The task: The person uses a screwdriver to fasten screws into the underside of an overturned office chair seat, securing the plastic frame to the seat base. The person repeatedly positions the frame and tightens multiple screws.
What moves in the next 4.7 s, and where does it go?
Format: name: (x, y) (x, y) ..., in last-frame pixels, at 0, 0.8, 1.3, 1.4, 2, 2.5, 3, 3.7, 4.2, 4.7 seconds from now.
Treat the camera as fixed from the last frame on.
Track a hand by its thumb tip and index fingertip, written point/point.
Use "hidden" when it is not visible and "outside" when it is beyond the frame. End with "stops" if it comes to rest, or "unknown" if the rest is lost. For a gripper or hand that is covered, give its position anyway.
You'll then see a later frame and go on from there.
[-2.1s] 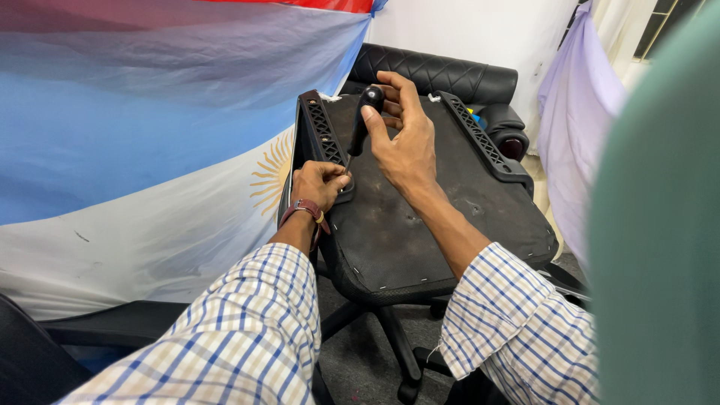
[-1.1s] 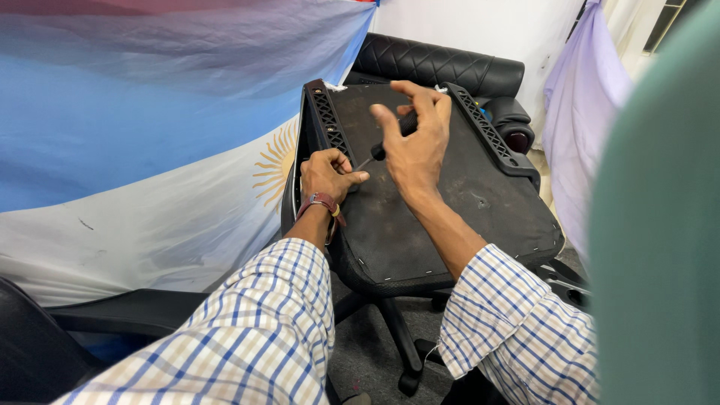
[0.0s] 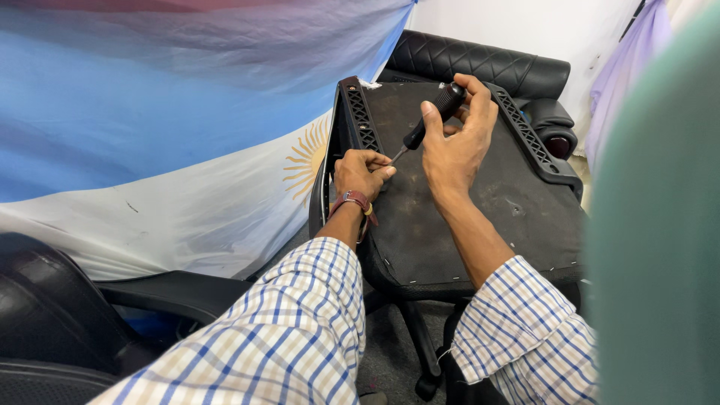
left hand: (393, 170)/(388, 160) (403, 169)/(398, 159) (393, 168)/(389, 160) (393, 170)/(388, 159) (407, 158)/(407, 147) (408, 161)/(403, 145) (407, 166)/(393, 156) (405, 166)/(394, 159) (400, 161)/(397, 150) (405, 158)/(402, 147)
right hand: (425, 106)/(457, 78) (424, 102)/(459, 64) (405, 111)/(451, 71) (408, 111)/(449, 71) (431, 96)/(452, 64) (427, 94)/(454, 61) (401, 103)/(440, 68) (423, 103)/(458, 67) (401, 105)/(438, 65) (409, 102)/(436, 65)

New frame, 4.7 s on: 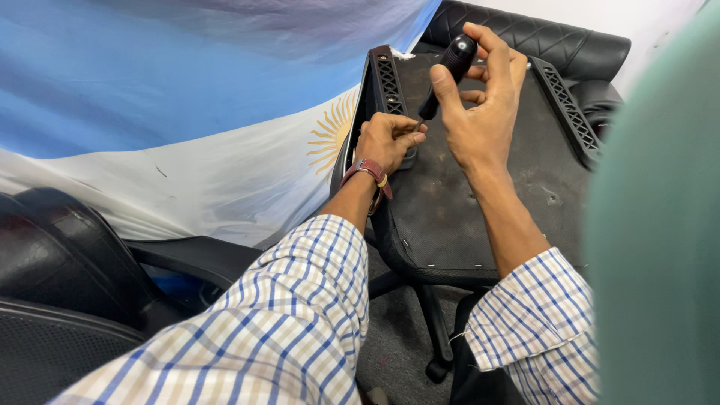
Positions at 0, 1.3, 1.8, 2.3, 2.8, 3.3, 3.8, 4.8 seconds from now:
black-handled screwdriver: (440, 89) (448, 93) (448, 92) (442, 79) (442, 74) (450, 82) (451, 85) (459, 79)
left hand: (425, 138)/(423, 126) (420, 136)/(421, 125) (423, 141)/(413, 134) (419, 134)/(412, 125) (425, 132)/(419, 117) (419, 147)/(408, 137) (414, 150)/(410, 136) (420, 137)/(424, 127)
right hand: (432, 73)/(466, 29) (454, 87)/(476, 45) (451, 80)/(477, 40) (463, 60)/(484, 13) (450, 57)/(467, 5) (428, 74)/(479, 10) (433, 72)/(486, 13) (458, 59)/(502, 7)

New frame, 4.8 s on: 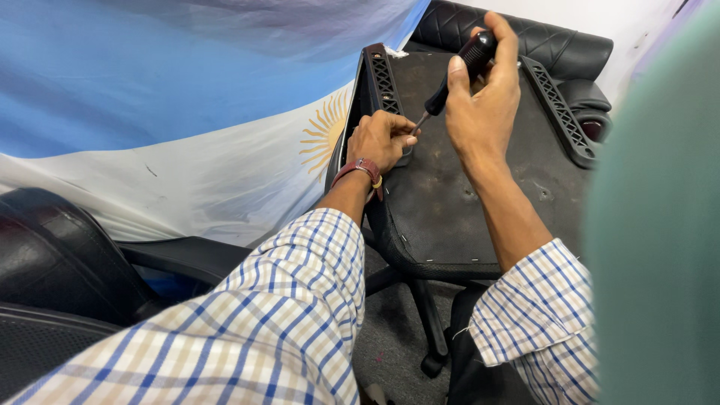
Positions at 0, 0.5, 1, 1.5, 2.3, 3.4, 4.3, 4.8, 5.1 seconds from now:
left hand: (413, 141)/(417, 131) (415, 142)/(416, 124) (417, 146)/(403, 135) (410, 150)/(406, 139) (409, 164)/(406, 135) (411, 146)/(412, 134) (422, 135)/(421, 115) (427, 135)/(422, 113) (423, 141)/(407, 130)
right hand: (450, 63)/(493, 13) (450, 62)/(487, 15) (442, 66)/(485, 19) (451, 62)/(479, 11) (441, 62)/(481, 14) (452, 56)/(473, 19) (436, 64)/(477, 21) (422, 72)/(476, 33) (424, 78)/(482, 30)

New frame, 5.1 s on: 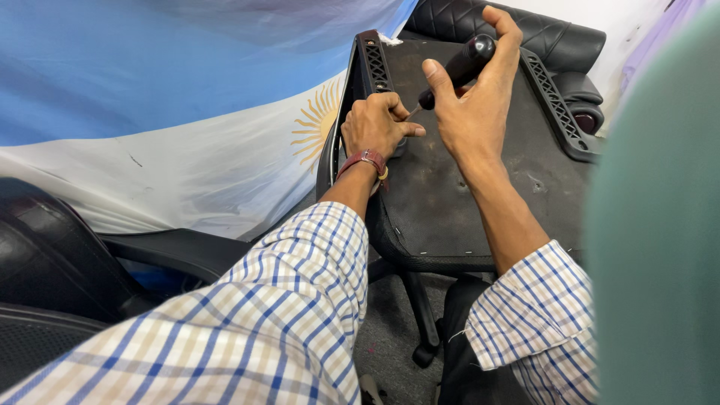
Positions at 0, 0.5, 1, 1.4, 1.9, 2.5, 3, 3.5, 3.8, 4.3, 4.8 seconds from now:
black-handled screwdriver: (447, 82) (450, 86) (463, 90) (474, 91) (505, 111) (586, 171) (674, 256) outside outside outside outside
brass-colored screw: hidden hidden (392, 134) (398, 130) (453, 132) (544, 174) (636, 247) (685, 346) outside hidden hidden
left hand: (420, 132)/(404, 120) (408, 136)/(411, 120) (407, 143)/(393, 130) (411, 135)/(399, 129) (460, 138)/(454, 128) (548, 182)/(548, 166) (637, 255)/(642, 243) (682, 353)/(689, 346) outside outside outside
right hand: (424, 66)/(485, 16) (433, 78)/(479, 28) (455, 80)/(507, 36) (470, 72)/(525, 35) (508, 86)/(523, 88) (612, 144)/(617, 154) (712, 232)/(714, 242) outside outside outside outside

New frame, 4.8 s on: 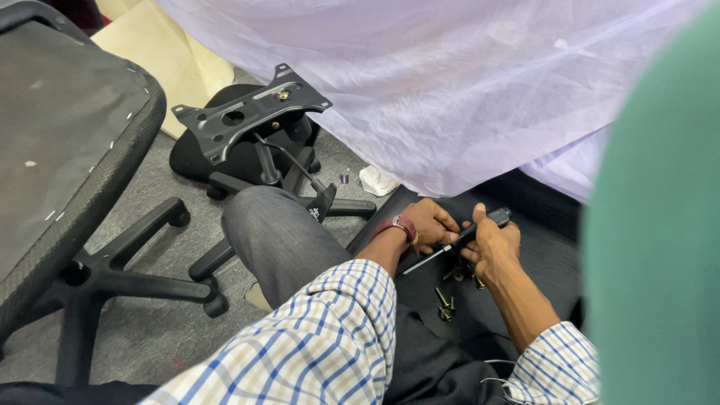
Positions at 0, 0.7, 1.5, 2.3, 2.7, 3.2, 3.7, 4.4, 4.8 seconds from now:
black-handled screwdriver: (466, 236) (404, 193) (208, 126) outside (37, 167) (66, 175) outside outside outside
black office chair seat with armrests: (28, 129) (28, 129) (28, 129) outside outside outside outside outside outside
left hand: (455, 239)/(457, 230) (383, 206)/(388, 190) (183, 150)/(187, 131) outside (12, 218)/outside (36, 231)/outside outside outside outside
right hand: (479, 204)/(480, 217) (405, 162)/(420, 167) (179, 73)/(211, 93) outside outside/(32, 148) (17, 135)/(65, 156) outside unknown

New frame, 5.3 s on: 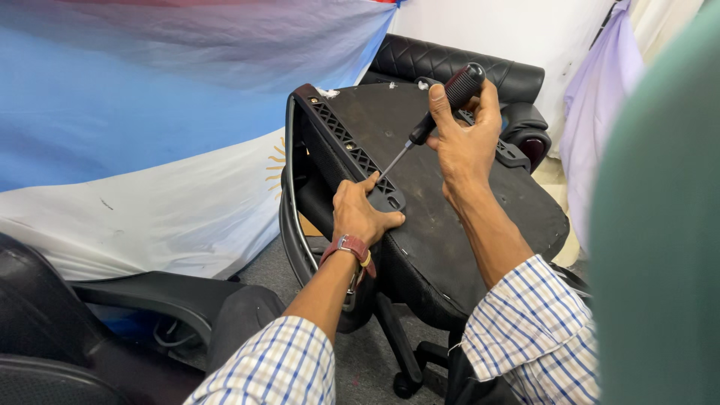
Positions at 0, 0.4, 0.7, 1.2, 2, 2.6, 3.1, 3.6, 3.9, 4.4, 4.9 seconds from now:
black-handled screwdriver: (434, 117) (423, 107) (430, 105) (418, 96) (417, 106) (417, 104) (414, 100) (411, 106) (410, 110) (417, 111) (416, 109)
black office chair seat with armrests: (433, 187) (438, 193) (440, 197) (441, 193) (443, 198) (443, 198) (438, 195) (433, 193) (429, 193) (428, 193) (420, 196)
left hand: (404, 220)/(374, 177) (413, 241)/(378, 193) (384, 195)/(375, 190) (353, 162)/(356, 153) (344, 158)/(348, 152) (341, 156)/(347, 146) (333, 154)/(348, 137) (339, 161)/(351, 150) (341, 166)/(356, 157) (351, 175)/(360, 164) (358, 179)/(357, 175)
right hand: (432, 85)/(456, 79) (421, 64)/(437, 58) (436, 55)/(443, 56) (418, 73)/(435, 59) (405, 79)/(437, 83) (405, 79)/(433, 81) (403, 76)/(430, 68) (396, 85)/(433, 80) (396, 91)/(432, 84) (402, 90)/(435, 80) (402, 93)/(452, 62)

